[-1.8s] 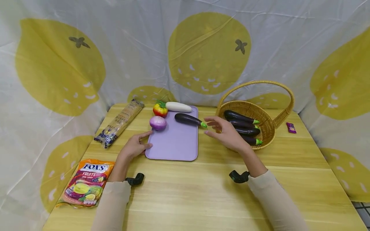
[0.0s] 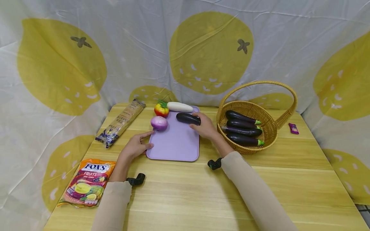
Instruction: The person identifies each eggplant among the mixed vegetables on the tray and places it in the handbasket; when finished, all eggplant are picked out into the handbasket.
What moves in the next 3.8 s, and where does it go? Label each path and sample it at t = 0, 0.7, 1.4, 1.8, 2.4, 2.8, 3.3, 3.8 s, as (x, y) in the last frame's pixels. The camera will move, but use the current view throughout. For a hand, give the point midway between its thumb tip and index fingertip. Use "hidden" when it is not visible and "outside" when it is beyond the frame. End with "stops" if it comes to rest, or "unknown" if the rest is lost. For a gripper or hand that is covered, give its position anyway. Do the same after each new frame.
dark purple eggplant: (190, 119) (190, 120) (188, 115) (193, 117) (213, 122) (233, 122) (247, 128) (245, 130)
right hand: (187, 119) (189, 118) (188, 115) (193, 116) (213, 122) (234, 123) (248, 127) (246, 131)

